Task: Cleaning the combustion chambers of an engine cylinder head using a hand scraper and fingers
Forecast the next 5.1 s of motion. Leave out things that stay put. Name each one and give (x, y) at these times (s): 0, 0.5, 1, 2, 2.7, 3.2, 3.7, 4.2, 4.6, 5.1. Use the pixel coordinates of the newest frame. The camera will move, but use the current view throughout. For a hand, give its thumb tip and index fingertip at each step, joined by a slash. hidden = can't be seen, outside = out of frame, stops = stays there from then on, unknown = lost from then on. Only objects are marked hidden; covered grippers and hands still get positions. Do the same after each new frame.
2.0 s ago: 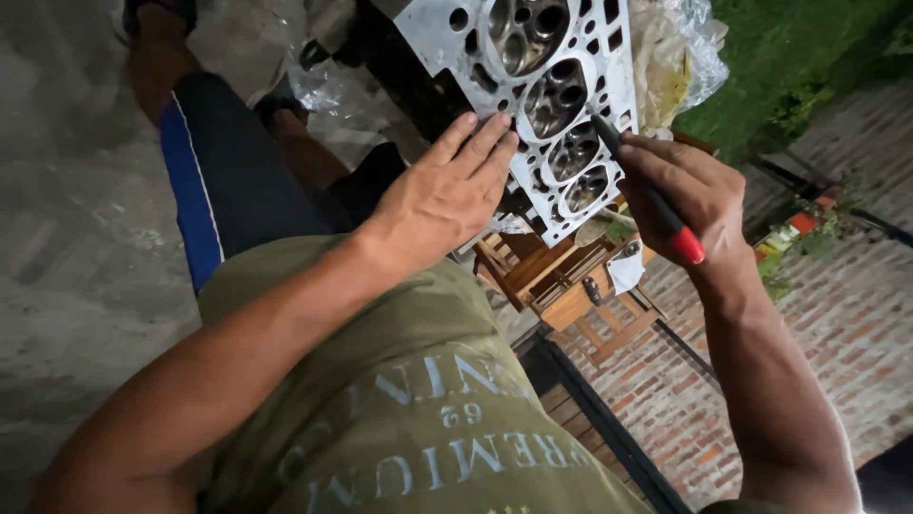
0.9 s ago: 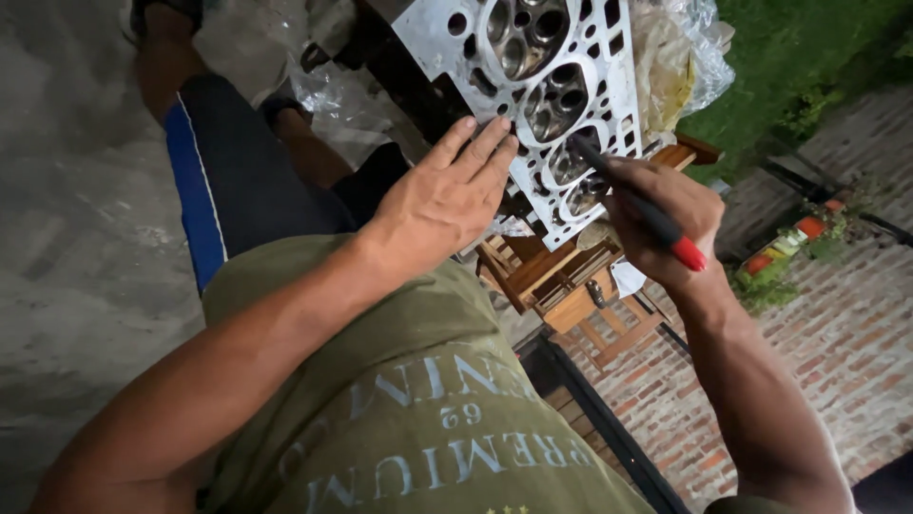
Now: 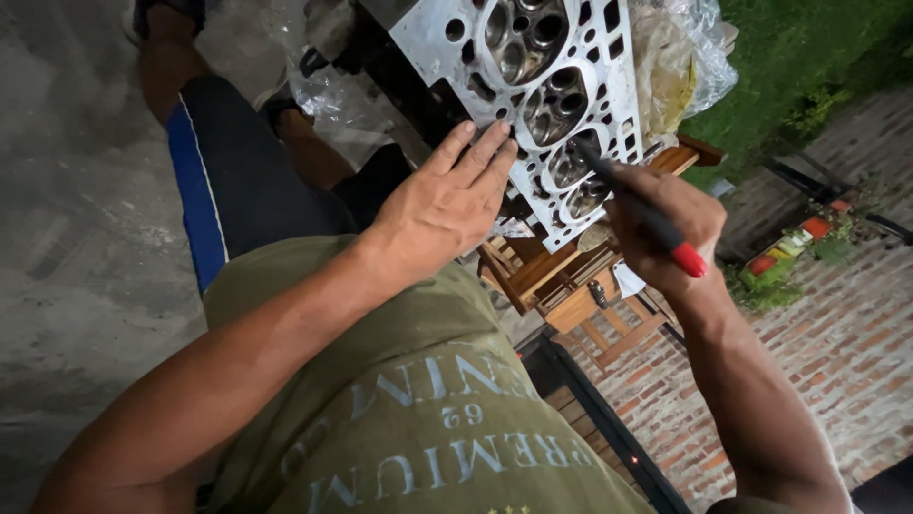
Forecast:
black utility knife with red end: (639, 207) (623, 211) (617, 211) (650, 213) outside outside outside stops
left hand: (483, 206)/(505, 167) (481, 204)/(505, 168) (480, 207)/(504, 169) (497, 210)/(505, 180) outside outside outside outside outside outside
right hand: (607, 219)/(611, 178) (598, 206)/(598, 181) (589, 205)/(593, 182) (614, 209)/(633, 172) (518, 62)/(518, 42) outside outside outside outside outside

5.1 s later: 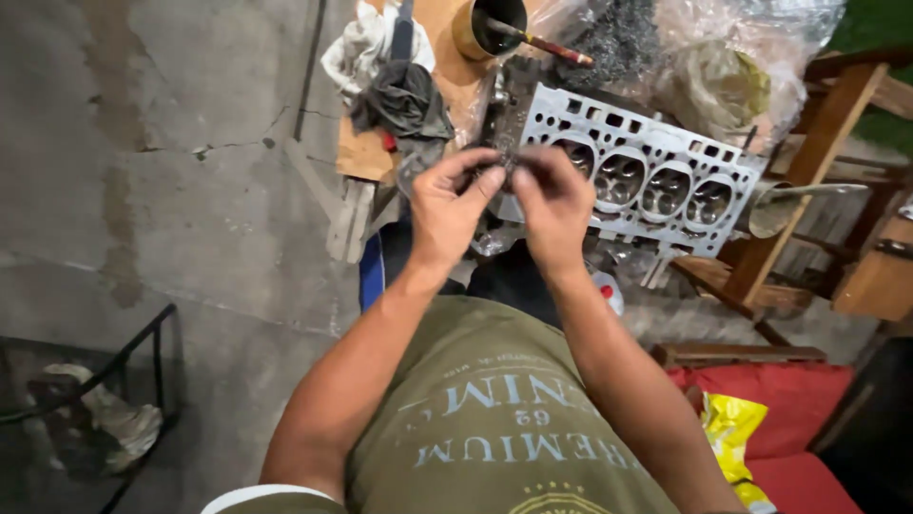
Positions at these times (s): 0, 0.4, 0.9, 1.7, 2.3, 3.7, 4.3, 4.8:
small steel wool wad: (508, 163) (539, 216) (613, 244) (630, 192) (628, 182) (621, 195) (620, 197) (627, 218)
left hand: (499, 170)/(491, 148) (535, 229)/(531, 206) (604, 248)/(606, 236) (583, 256)/(596, 239) (572, 262)/(603, 229) (586, 257)/(604, 225) (575, 262)/(604, 223) (582, 260)/(605, 224)
right hand: (517, 166)/(523, 148) (550, 224)/(552, 208) (613, 250)/(618, 235) (644, 197)/(627, 181) (636, 179)/(634, 174) (628, 201)/(625, 197) (635, 200)/(633, 199) (632, 228)/(620, 218)

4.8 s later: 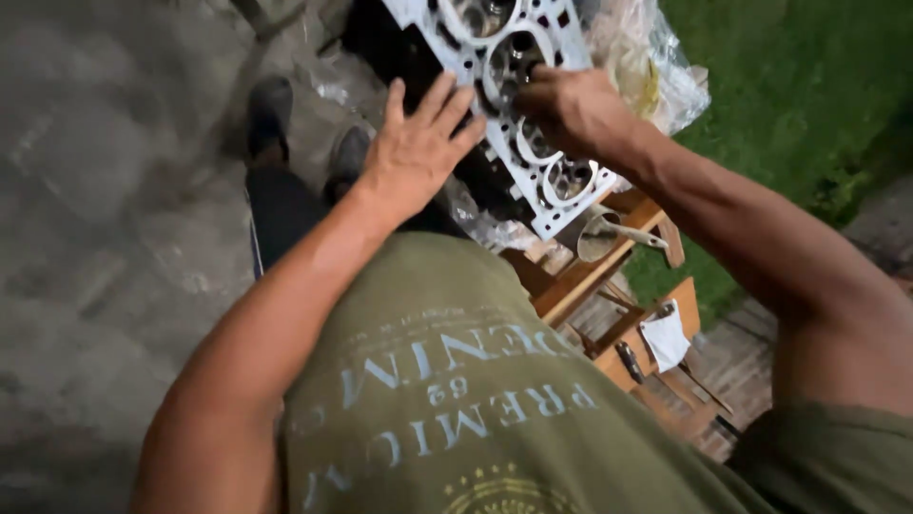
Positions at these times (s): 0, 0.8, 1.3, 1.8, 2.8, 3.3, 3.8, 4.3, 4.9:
small steel wool wad: (514, 97) (519, 105) (499, 76) (500, 74) (515, 65) (502, 77) (516, 64) (511, 96) (524, 76)
left hand: (435, 146)/(481, 116) (443, 145)/(479, 117) (431, 143)/(482, 114) (421, 146)/(484, 114) (423, 146)/(481, 117) (424, 152)/(482, 116) (415, 146)/(481, 114) (430, 147)/(482, 121) (431, 145)/(480, 118)
right hand: (516, 102)/(504, 102) (512, 85)/(517, 89) (506, 71)/(506, 69) (502, 77)/(504, 78) (525, 69)/(508, 75) (514, 61)/(502, 70) (510, 63)/(501, 73) (512, 75)/(513, 91) (516, 72)/(520, 80)

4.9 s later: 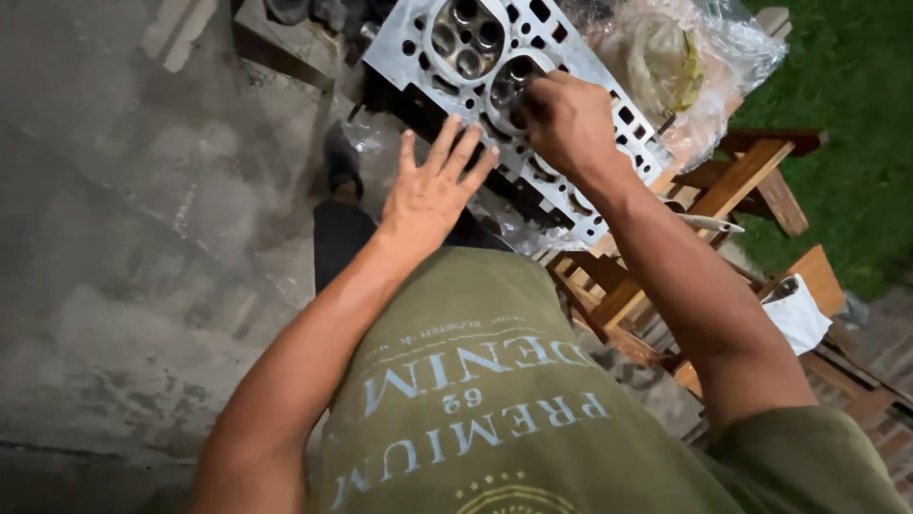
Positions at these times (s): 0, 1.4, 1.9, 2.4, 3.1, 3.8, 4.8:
small steel wool wad: (526, 103) (526, 87) (522, 89) (513, 68) (513, 80) (506, 89) (560, 125)
left hand: (451, 183)/(492, 149) (465, 186)/(494, 151) (466, 186)/(493, 150) (459, 185)/(489, 150) (455, 184)/(489, 155) (452, 185)/(485, 163) (423, 162)/(452, 149)
right hand: (518, 100)/(524, 107) (516, 87)/(532, 89) (517, 87)/(518, 77) (508, 71)/(509, 66) (509, 72)/(508, 69) (493, 88)/(503, 74) (548, 114)/(552, 107)

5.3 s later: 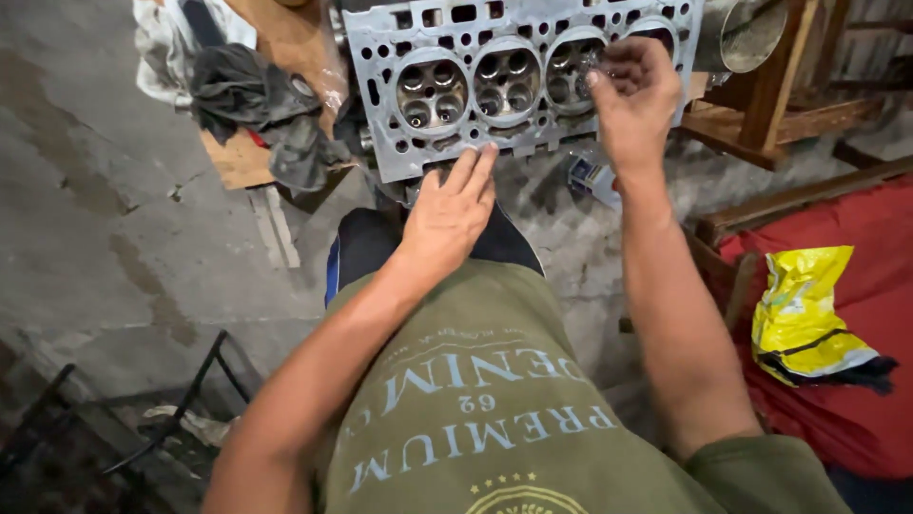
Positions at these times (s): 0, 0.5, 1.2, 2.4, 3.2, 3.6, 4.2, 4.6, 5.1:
small steel wool wad: (605, 67) (531, 86) (529, 93) (570, 73) (558, 77) (555, 75) (592, 63) (584, 62) (572, 84)
left hand: (476, 205)/(486, 178) (479, 202)/(481, 191) (484, 200)/(484, 189) (538, 190)/(554, 153) (542, 192)/(560, 153) (538, 192)/(556, 155) stops
right hand: (589, 72)/(606, 53) (521, 82)/(535, 87) (531, 93)/(531, 86) (563, 68)/(568, 66) (556, 77)/(559, 77) (554, 80)/(554, 76) (591, 69)/(598, 69) (585, 66)/(592, 64) (571, 83)/(575, 79)

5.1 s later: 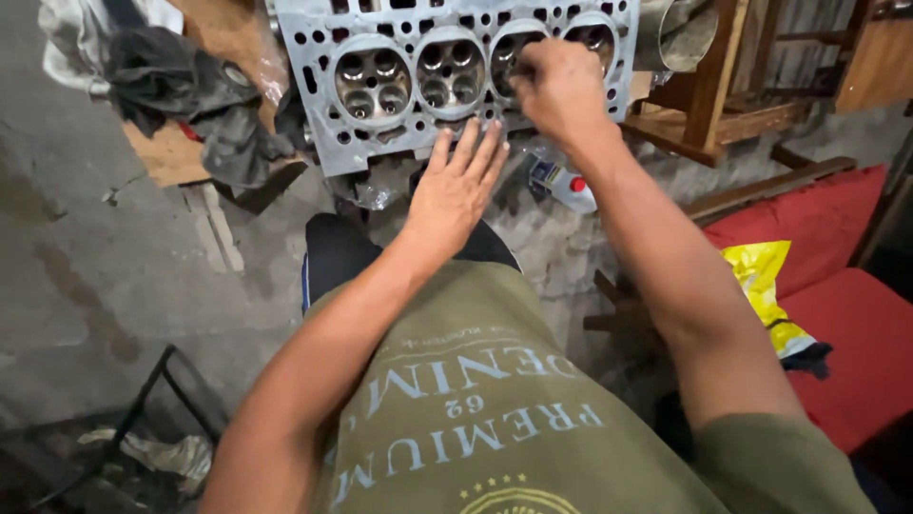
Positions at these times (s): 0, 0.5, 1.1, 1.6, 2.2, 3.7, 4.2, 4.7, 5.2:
small steel wool wad: (519, 74) (527, 80) (624, 82) (543, 180) (599, 103) (543, 52) (544, 67) (560, 57) (645, 52)
left hand: (484, 187)/(508, 144) (488, 184)/(508, 144) (493, 194)/(511, 142) (539, 176)/(540, 156) (524, 161)/(533, 135) (524, 131)/(517, 133) (512, 127)/(514, 132) (519, 126)/(515, 130) (534, 126)/(535, 118)
right hand: (519, 73)/(523, 69) (525, 82)/(530, 80) (603, 95)/(609, 75) (547, 188)/(546, 165) (573, 106)/(578, 90) (541, 44)/(546, 43) (541, 67)/(555, 68) (562, 60)/(559, 54) (641, 49)/(638, 42)

